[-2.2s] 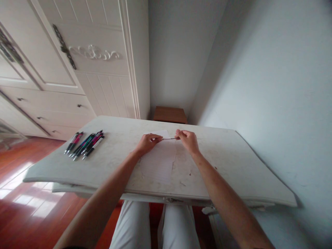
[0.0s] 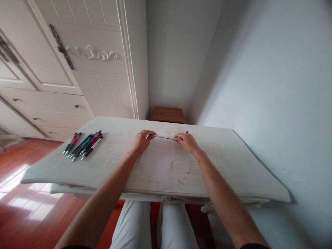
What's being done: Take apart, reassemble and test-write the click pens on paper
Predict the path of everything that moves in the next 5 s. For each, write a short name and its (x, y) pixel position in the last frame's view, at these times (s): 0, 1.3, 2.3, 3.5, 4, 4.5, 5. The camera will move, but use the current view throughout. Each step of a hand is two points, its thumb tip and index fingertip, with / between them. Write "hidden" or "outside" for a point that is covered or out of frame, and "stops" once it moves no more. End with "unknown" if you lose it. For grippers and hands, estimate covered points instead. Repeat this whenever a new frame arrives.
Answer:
white click pen: (153, 136) (153, 136) (151, 133) (157, 136) stops
black pen grip section: (187, 132) (186, 135) (177, 133) (169, 136) stops
right hand: (174, 139)/(173, 140) (186, 132)/(186, 130) (179, 134)/(178, 132) (170, 137)/(171, 136) (170, 136)/(171, 137) (170, 137)/(170, 136) (169, 134)/(170, 137)

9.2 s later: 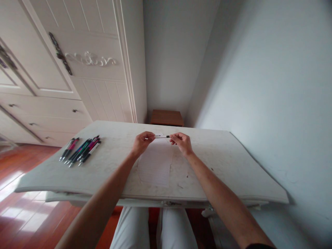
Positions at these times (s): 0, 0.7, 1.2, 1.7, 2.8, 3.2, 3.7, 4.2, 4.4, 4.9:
white click pen: (160, 136) (160, 136) (160, 136) (158, 133) (153, 132) (154, 133) (156, 134) stops
black pen grip section: (169, 136) (169, 136) (169, 136) (167, 133) (162, 134) (163, 135) (164, 136) stops
left hand: (156, 137)/(154, 137) (155, 136)/(154, 141) (156, 137)/(154, 136) (152, 133)/(152, 135) (144, 128)/(146, 136) (146, 129)/(147, 137) (149, 131)/(150, 133) (149, 130)/(151, 132) (149, 130)/(148, 141) (148, 130)/(151, 134)
right hand: (170, 135)/(171, 138) (171, 135)/(172, 138) (171, 135)/(171, 139) (183, 131)/(182, 129) (171, 136)/(170, 135) (170, 136)/(170, 135) (169, 136)/(169, 138) stops

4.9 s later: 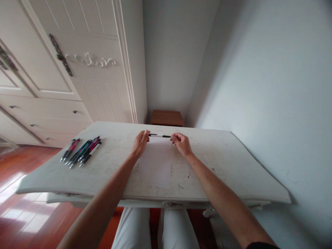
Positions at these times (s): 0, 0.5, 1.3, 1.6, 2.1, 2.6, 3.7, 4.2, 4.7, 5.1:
left hand: (149, 130)/(151, 134) (152, 133)/(152, 131) (151, 132)/(153, 136) (154, 136)/(152, 130) (153, 135)/(153, 141) (155, 137)/(155, 136) (154, 138)/(155, 140) (155, 139)/(156, 139) (156, 138)/(156, 138) (156, 138)/(158, 139)

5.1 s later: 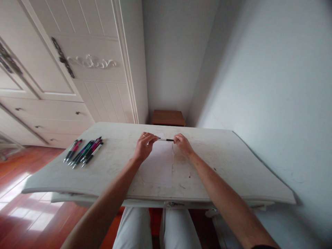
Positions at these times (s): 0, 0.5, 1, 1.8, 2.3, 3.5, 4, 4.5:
white click pen: (162, 140) (161, 137) (161, 143) (168, 144) (175, 137) stops
black pen grip section: (170, 140) (170, 139) (169, 150) (168, 155) (172, 145) stops
sheet of lined paper: (158, 161) (158, 161) (158, 161) (158, 161) (155, 159) (161, 168) (162, 168) (165, 164)
left hand: (157, 138)/(159, 139) (156, 135)/(153, 131) (158, 136)/(155, 134) (150, 136)/(150, 136) (149, 144)/(154, 141) (161, 150)/(160, 141) (162, 151)/(163, 146) (163, 149)/(161, 143)
right hand: (174, 138)/(175, 144) (173, 136)/(172, 142) (170, 136)/(167, 142) (165, 145)/(167, 136) (173, 135)/(177, 128) (175, 133)/(179, 130) stops

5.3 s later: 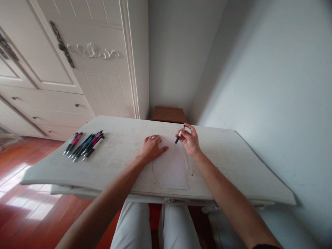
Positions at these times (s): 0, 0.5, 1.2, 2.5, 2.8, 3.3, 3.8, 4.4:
white click pen: (181, 133) (183, 133) (182, 134) (181, 134) (180, 135) (186, 130) (194, 134) (176, 136)
black pen grip section: (177, 140) (179, 139) (180, 138) (180, 139) (179, 139) (185, 135) (193, 142) (167, 139)
left hand: (167, 147)/(162, 142) (158, 144)/(164, 141) (160, 145)/(163, 141) (162, 145)/(163, 140) (161, 144)/(161, 138) (160, 140)/(161, 138) (156, 135)/(158, 134) (158, 136)/(159, 135)
right hand: (181, 129)/(185, 126) (184, 128)/(189, 126) (182, 130)/(186, 129) (180, 128)/(183, 127) (179, 131)/(182, 129) (187, 125)/(190, 127) (192, 122)/(187, 130) (166, 137)/(169, 139)

